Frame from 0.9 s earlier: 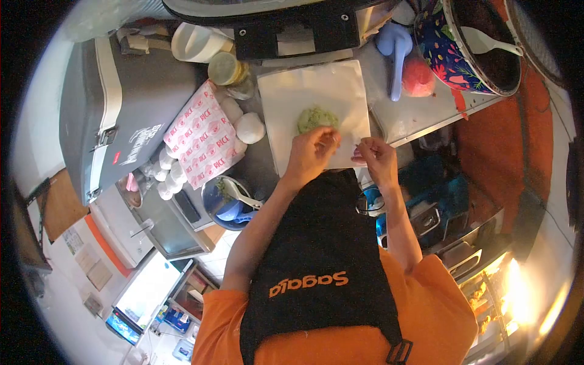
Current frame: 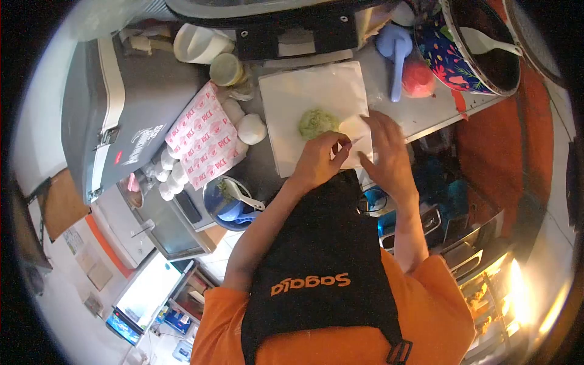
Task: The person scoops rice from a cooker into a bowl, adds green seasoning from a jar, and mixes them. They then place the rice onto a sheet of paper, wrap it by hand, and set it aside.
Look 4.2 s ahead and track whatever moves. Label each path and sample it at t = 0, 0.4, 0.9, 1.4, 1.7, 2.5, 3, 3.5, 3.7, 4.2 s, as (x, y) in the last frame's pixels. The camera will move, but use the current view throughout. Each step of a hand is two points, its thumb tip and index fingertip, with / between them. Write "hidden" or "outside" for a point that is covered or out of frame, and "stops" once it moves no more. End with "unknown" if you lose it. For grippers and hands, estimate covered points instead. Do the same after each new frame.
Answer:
white wrapping paper sheet: (316, 119) (315, 118) (315, 113) (314, 111) (314, 109) (316, 112) (319, 110) (324, 110) (325, 111) (328, 116)
green seasoned rice mound: (318, 125) (318, 125) (318, 125) (318, 125) (318, 125) (315, 128) (325, 126) (327, 130) (329, 132) (330, 137)
left hand: (347, 150)/(344, 142) (304, 153)/(300, 145) (275, 137)/(272, 133) (318, 158)/(326, 138) (318, 154)/(326, 135) (316, 127)/(308, 101) (312, 132)/(317, 123) (306, 132)/(313, 123) (309, 132)/(315, 123) (313, 137)/(318, 128)
right hand: (364, 146)/(366, 130) (340, 133)/(340, 126) (347, 122)/(349, 122) (358, 141)/(362, 130) (352, 135)/(357, 125) (336, 125)/(326, 90) (349, 97)/(342, 86) (383, 84)/(384, 66) (371, 97)/(371, 71) (366, 110)/(374, 74)

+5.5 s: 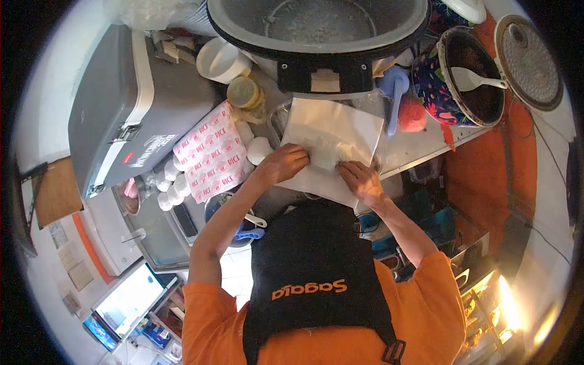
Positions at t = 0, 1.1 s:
white wrapping paper sheet: (324, 161) (306, 160)
left hand: (302, 167)/(308, 160) (292, 146)/(310, 143)
right hand: (346, 179)/(339, 168) (329, 171)/(326, 162)

